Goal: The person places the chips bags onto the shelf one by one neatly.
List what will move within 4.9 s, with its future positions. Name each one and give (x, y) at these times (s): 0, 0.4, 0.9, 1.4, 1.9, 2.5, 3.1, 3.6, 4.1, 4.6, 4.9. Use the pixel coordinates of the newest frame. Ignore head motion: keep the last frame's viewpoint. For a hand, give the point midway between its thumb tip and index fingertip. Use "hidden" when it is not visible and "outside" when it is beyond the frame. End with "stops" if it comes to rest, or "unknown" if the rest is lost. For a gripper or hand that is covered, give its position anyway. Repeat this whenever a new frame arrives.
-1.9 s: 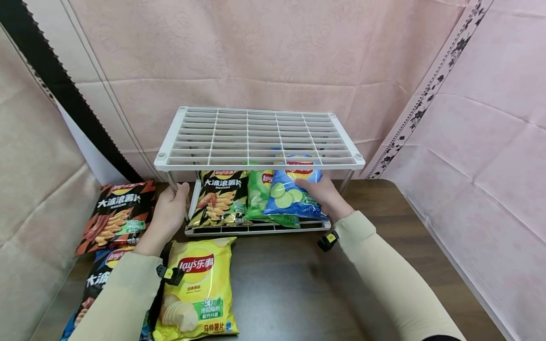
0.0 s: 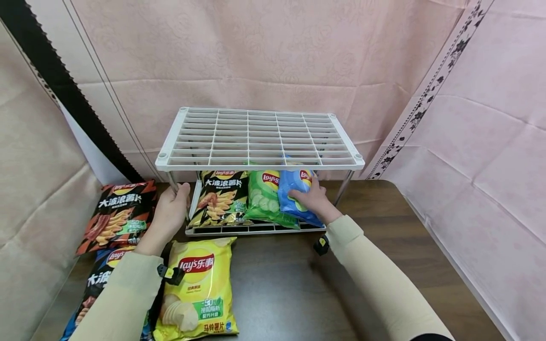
yellow Lay's chips bag: (198, 288) (198, 288) (198, 288) (198, 288) (198, 288) (198, 288) (208, 289) (210, 286) (211, 285) (213, 284) (220, 282)
left hand: (184, 192) (185, 192) (186, 192) (180, 198) (182, 229) (192, 253) (192, 269) (200, 267) (197, 272) (204, 268) (210, 264)
right hand: (300, 183) (300, 185) (304, 195) (336, 195) (332, 185) (328, 193) stops

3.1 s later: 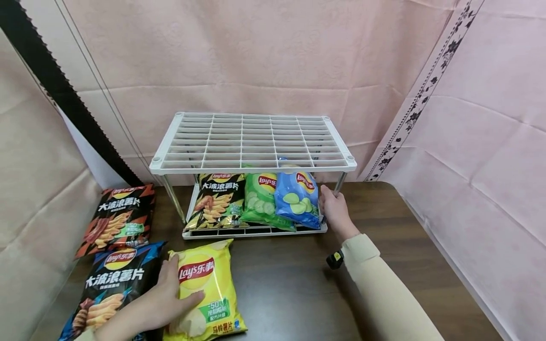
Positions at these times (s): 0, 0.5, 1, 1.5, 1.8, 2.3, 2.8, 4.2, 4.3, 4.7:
yellow Lay's chips bag: (202, 291) (205, 288) (206, 287) (208, 286) (214, 284) (217, 282) (216, 274) (223, 194) stops
left hand: (188, 271) (195, 269) (192, 274) (200, 270) (205, 267) (207, 263) (205, 254) (207, 185) (208, 183) (210, 177)

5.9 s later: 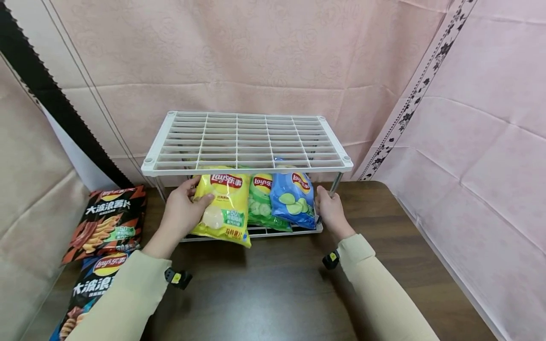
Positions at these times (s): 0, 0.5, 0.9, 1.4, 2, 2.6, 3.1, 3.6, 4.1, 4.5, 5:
yellow Lay's chips bag: (222, 203) (232, 245) (225, 242) (223, 233) (186, 128) (215, 127) (226, 132) (234, 132) (277, 131) (302, 132) (301, 132)
left hand: (205, 186) (222, 213) (214, 204) (207, 188) (153, 112) (182, 105) (208, 121) (210, 129) (259, 134) (282, 137) (263, 142)

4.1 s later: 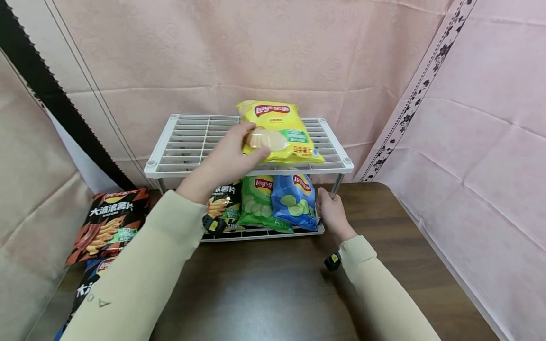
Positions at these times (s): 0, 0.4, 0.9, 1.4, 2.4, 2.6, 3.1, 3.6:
yellow Lay's chips bag: (278, 133) (303, 134) stops
black and blue wavy Lay's chips bag: (86, 283) (86, 283) (86, 283) (86, 283) (86, 283) (115, 296) (117, 296) (120, 296)
left hand: (260, 136) (283, 138) (264, 144) (192, 164) (103, 258) (96, 274) unknown

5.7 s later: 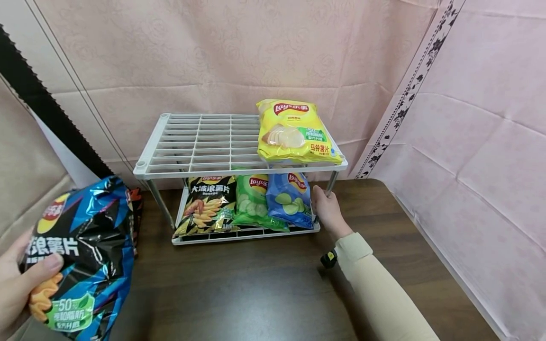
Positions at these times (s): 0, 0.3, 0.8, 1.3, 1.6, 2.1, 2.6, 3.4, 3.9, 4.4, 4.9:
black and blue wavy Lay's chips bag: (79, 260) (80, 225) (104, 154) (145, 125) (159, 120) (182, 130) (188, 133) (223, 132) stops
left hand: (59, 234) (59, 206) (83, 151) (122, 117) (140, 105) (157, 106) (165, 124) (203, 122) (201, 126) (190, 135) (150, 138)

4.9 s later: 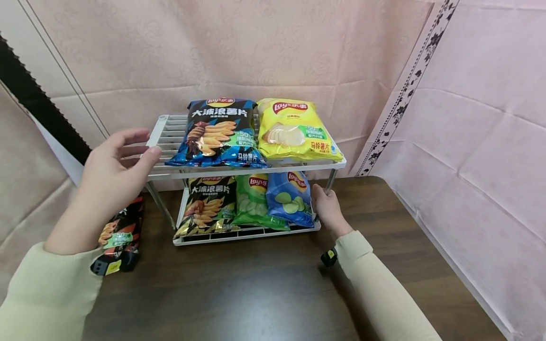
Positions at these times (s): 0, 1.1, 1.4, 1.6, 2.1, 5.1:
black and red wavy Lay's chips bag: (119, 230) (119, 230) (108, 228) (108, 227) (110, 232) hidden
left hand: (150, 139) (69, 219) (77, 230) (83, 233) (87, 242) unknown

